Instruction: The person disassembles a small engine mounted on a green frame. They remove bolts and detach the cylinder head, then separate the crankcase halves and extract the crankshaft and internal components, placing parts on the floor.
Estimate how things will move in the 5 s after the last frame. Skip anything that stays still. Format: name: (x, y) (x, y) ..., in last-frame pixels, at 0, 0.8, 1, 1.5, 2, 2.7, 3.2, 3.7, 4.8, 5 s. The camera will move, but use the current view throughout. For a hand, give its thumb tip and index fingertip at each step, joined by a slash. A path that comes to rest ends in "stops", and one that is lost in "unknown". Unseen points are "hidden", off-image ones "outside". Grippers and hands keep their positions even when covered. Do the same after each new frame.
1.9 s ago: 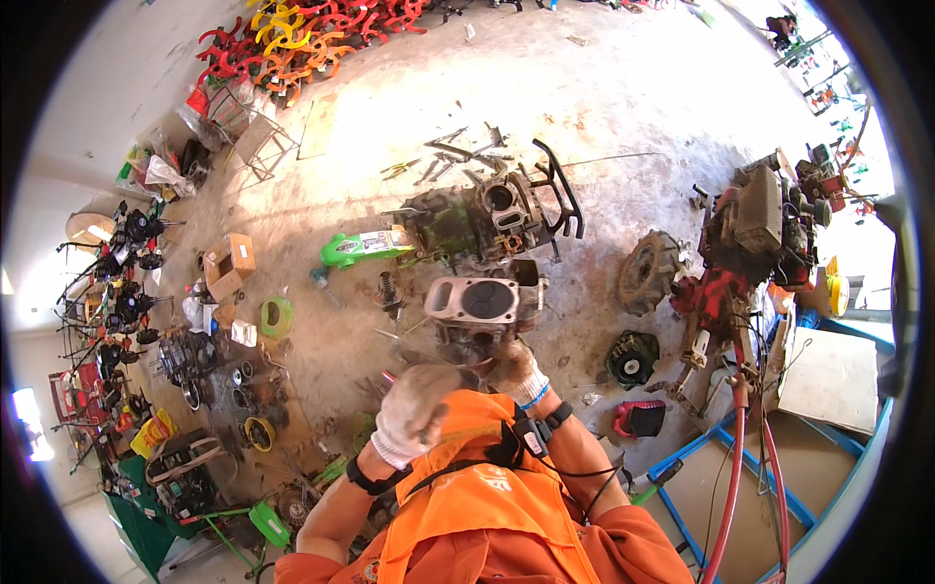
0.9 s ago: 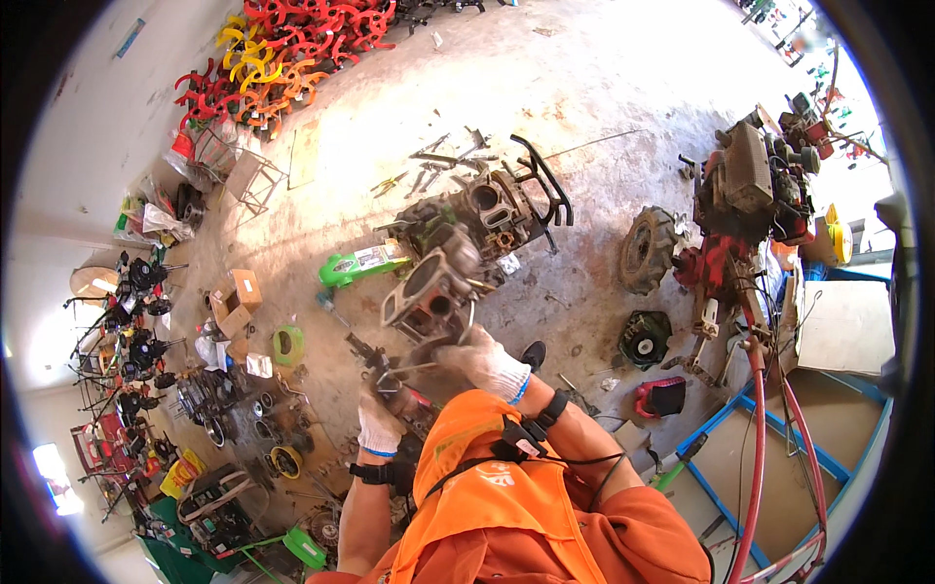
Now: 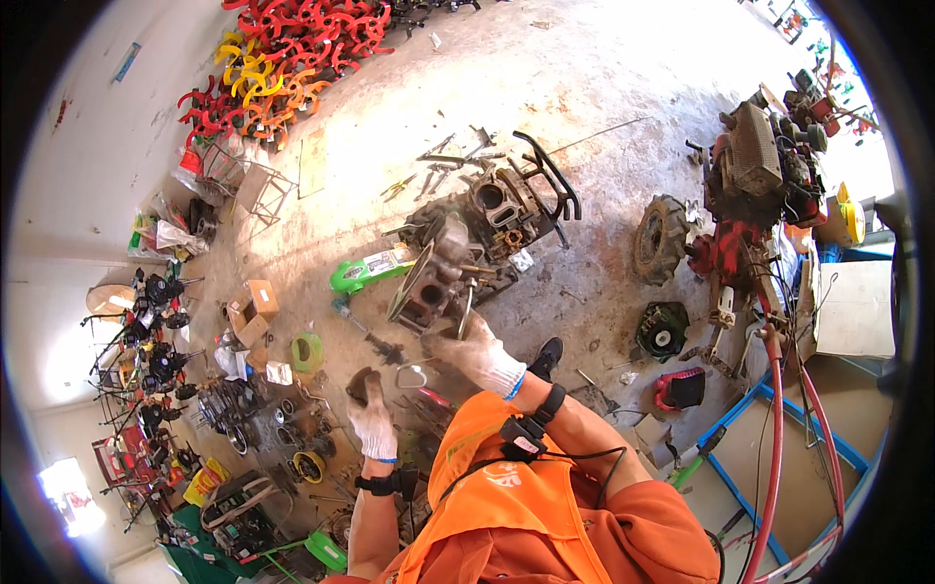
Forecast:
metal cylinder head: (437, 285) (446, 301) (467, 310) (454, 318) (462, 334) (488, 328) (509, 317) (497, 336) (498, 351) (513, 300)
fuel pump with bent metal pipe: (384, 347) (431, 398) hidden hidden hidden hidden hidden hidden (470, 262) (473, 311)
left hand: (378, 383)/(373, 374) (415, 333)/(418, 327) (429, 348)/(431, 338) (385, 357)/(389, 349) (401, 365)/(400, 366) (425, 349)/(419, 358) (415, 340)/(413, 329) (456, 364)/(441, 342) (430, 390)/(443, 365) (454, 330)/(451, 320)
right hand: (426, 338)/(429, 317) (519, 307)/(499, 320) (500, 330)/(477, 314) (493, 349)/(471, 327) (507, 380)/(484, 366) (523, 373)/(511, 353) (528, 351)/(521, 323) (521, 376)/(513, 330) (536, 388)/(527, 340) (541, 329)/(524, 301)

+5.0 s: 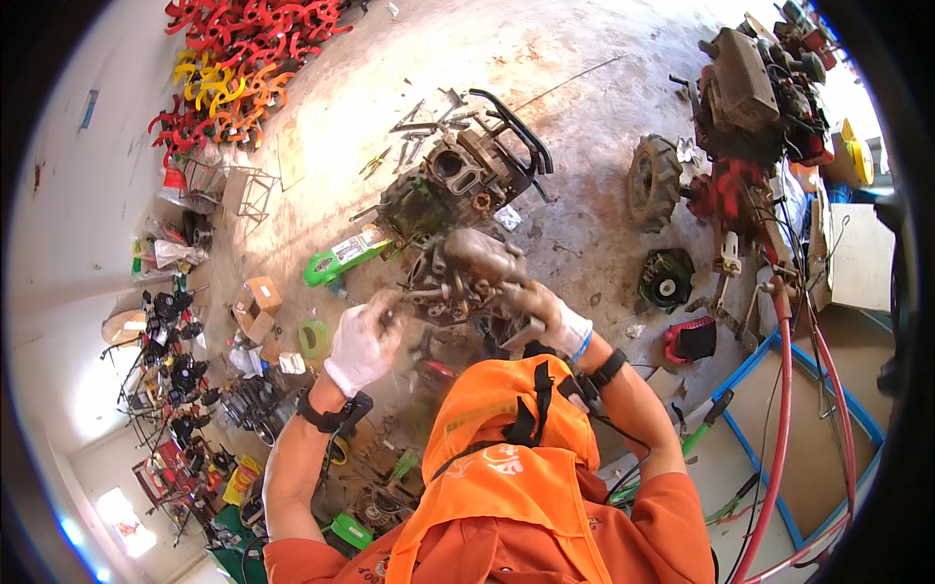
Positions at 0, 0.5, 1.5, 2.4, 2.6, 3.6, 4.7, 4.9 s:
metal cylinder head: (467, 277) (444, 287) (442, 278) (448, 286) (451, 285) (466, 275) (450, 264) (450, 265)
fuel pump with bent metal pipe: (428, 294) (450, 401) (466, 387) (469, 400) (470, 400) (467, 394) (436, 414) (445, 411)
left hand: (403, 319)/(402, 308) (382, 324)/(392, 307) (406, 359)/(403, 315) (383, 330)/(397, 314) (388, 332)/(400, 315) (411, 334)/(407, 320) (398, 305)/(405, 308) (409, 318)/(399, 309)
right hand: (503, 304)/(485, 274) (498, 276)/(463, 285) (446, 300)/(446, 299) (446, 319)/(452, 308) (451, 324)/(455, 300) (464, 313)/(459, 309) (444, 314)/(472, 275) (458, 299)/(462, 281)

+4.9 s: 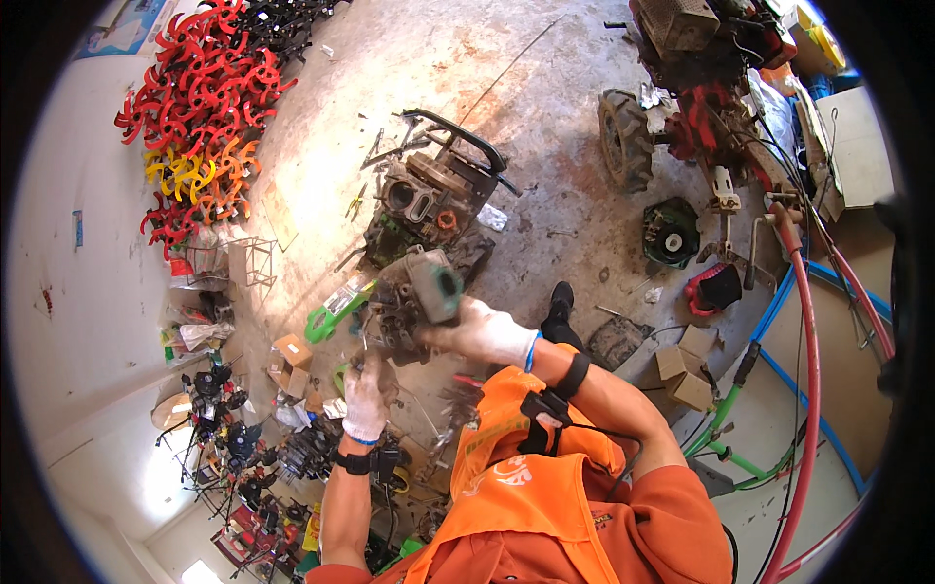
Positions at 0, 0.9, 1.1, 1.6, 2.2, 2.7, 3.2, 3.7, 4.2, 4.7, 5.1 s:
metal cylinder head: (412, 301) (419, 295) (419, 289) (422, 294) (424, 291) (451, 275) (564, 267) (608, 286) (616, 283) (621, 280) (616, 274)
fuel pump with bent metal pipe: (444, 437) (464, 408) hidden hidden hidden (530, 325) (565, 326) (589, 326) (605, 325) (620, 314) (619, 314)
small dark wrench: hidden hidden hidden hidden hidden hidden (459, 282) (512, 286) (555, 277) (561, 255) (559, 257)
left hand: (389, 359)/(380, 352) (437, 371)/(430, 370) (440, 374)/(432, 371) (431, 386)/(429, 372) (431, 361)/(433, 348) (462, 306)/(471, 311) (477, 293)/(482, 287) (514, 293)/(517, 295) (561, 281)/(561, 287) (564, 260)/(563, 263) (562, 261)/(560, 265)
right hand: (422, 334)/(432, 310) (466, 283)/(465, 269) (467, 284)/(461, 265) (461, 287)/(460, 253) (460, 287)/(466, 253) (466, 351)/(469, 323) (550, 291)/(567, 283) (623, 297)/(617, 293) (624, 294)/(623, 298) (644, 283)/(639, 292) (646, 280)/(639, 287)

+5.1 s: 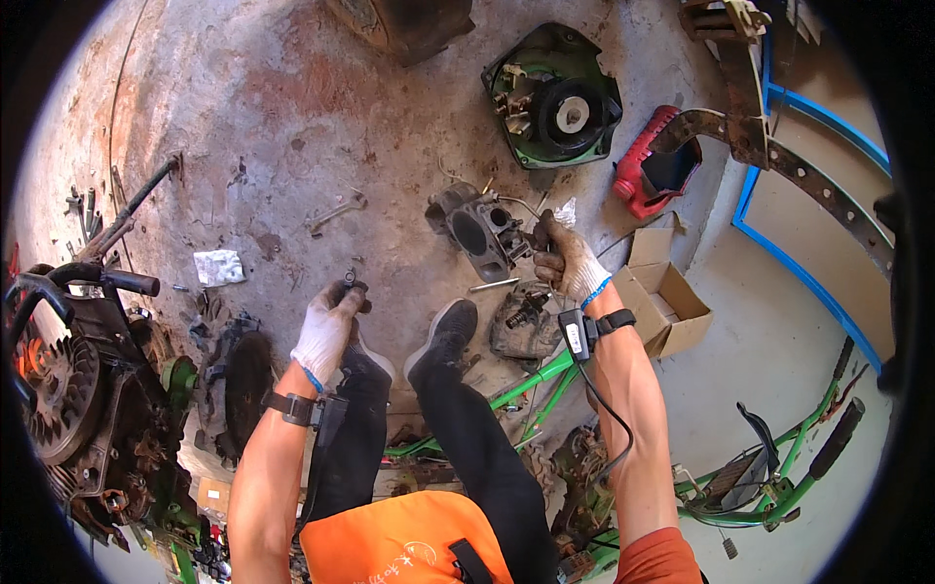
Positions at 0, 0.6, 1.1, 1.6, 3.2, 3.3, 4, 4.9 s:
metal cylinder head: (479, 232) (450, 216) (479, 202) (477, 189) (439, 199) (437, 203) (448, 188) (436, 192)
fuel pump with bent metal pipe: (523, 310) (491, 291) (503, 285) (502, 286) (541, 211) (537, 208) (538, 136) (531, 159)
small dark wrench: (349, 280) (353, 255) (363, 235) hidden hidden hidden hidden (316, 273)
left hand: (358, 290)/(362, 290) (358, 267)/(355, 259) (380, 248)/(372, 225) (429, 224)/(414, 183) (397, 199)/(387, 185) (396, 201)/(385, 192) (382, 193)/(389, 194) (400, 220)/(392, 198)
right hand: (547, 215)/(539, 234) (513, 198)/(506, 213) (514, 233)/(510, 205) (491, 230)/(514, 198) (529, 219)/(509, 215) (534, 214)/(514, 213) (542, 171)/(518, 182) (529, 186)/(505, 205)

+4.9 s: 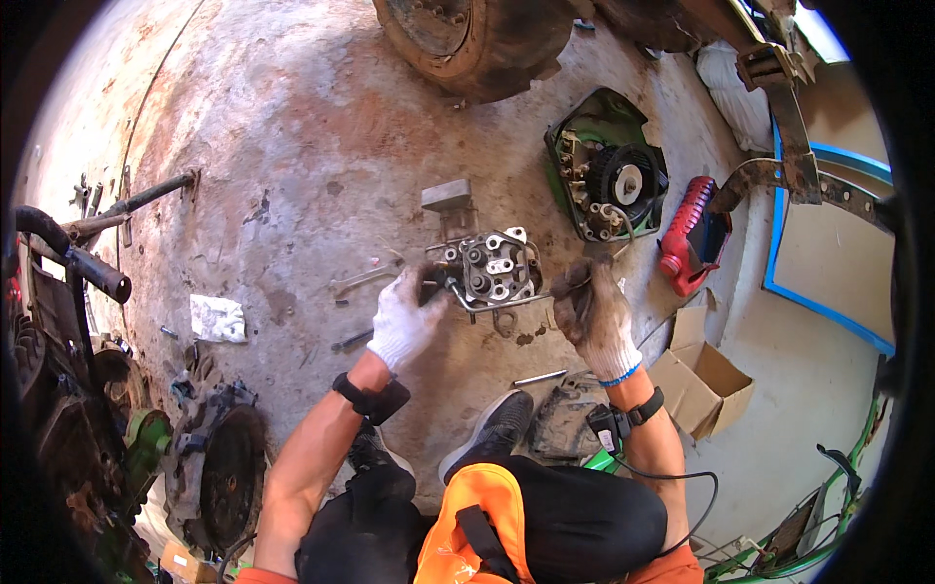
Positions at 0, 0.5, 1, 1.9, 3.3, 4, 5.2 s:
metal cylinder head: (486, 266) (462, 266) (443, 273) (434, 303) (425, 266) (430, 263) (429, 254)
fuel pump with bent metal pipe: (605, 223) (590, 230) (564, 276) (518, 380) (424, 367) (430, 371) (434, 367)
left hand: (445, 295)/(436, 269) (436, 304)/(413, 262) (416, 297)/(382, 259) (382, 315)/(391, 306) (391, 323)/(400, 324) (393, 347)/(409, 351) (402, 357)/(413, 361)
right hand: (602, 254)/(575, 276) (579, 270)/(540, 293) (519, 330)/(484, 343) (463, 435)/(430, 394) (446, 284)/(422, 206) (412, 304)/(438, 215) (400, 279)/(422, 227)

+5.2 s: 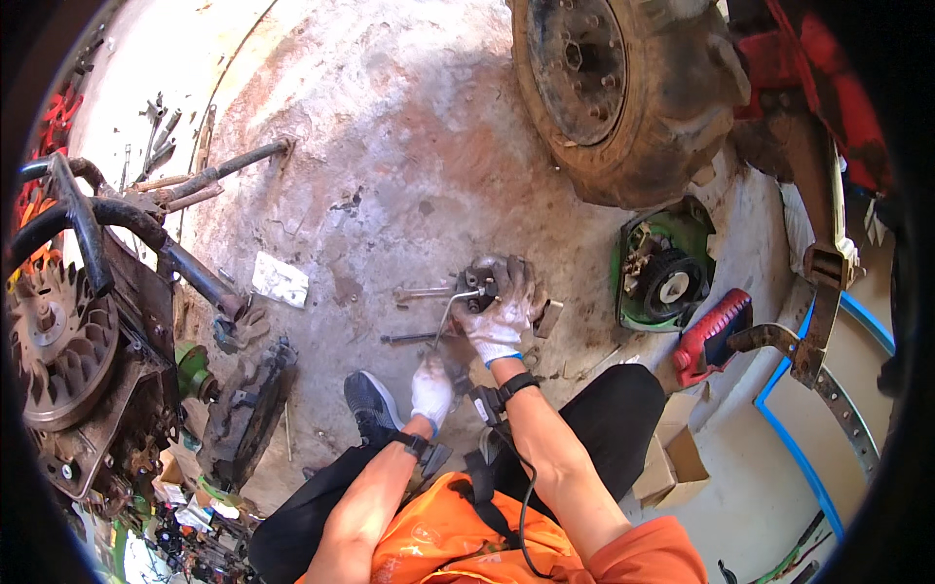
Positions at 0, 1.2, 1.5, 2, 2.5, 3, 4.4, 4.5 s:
metal cylinder head: (489, 288) (496, 282) (497, 285) (495, 285) (493, 285) (495, 287) (503, 255) (508, 256)
fuel pump with bent metal pipe: (457, 372) (447, 369) (468, 372) (464, 356) (457, 351) (459, 352) (463, 322) (460, 317)
left hand: (434, 357)/(441, 360) (441, 351)/(455, 366) (445, 352)/(445, 353) (444, 337)/(440, 331) (440, 337)/(440, 341) (445, 329)/(439, 334) (485, 352)/(473, 302) (476, 351)/(474, 308)
right hand: (458, 300)/(491, 263) (463, 295)/(497, 259) (461, 294)/(496, 262) (465, 300)/(491, 271) (463, 300)/(489, 267) (459, 300)/(488, 271) (459, 234)/(493, 235) (460, 237)/(494, 235)

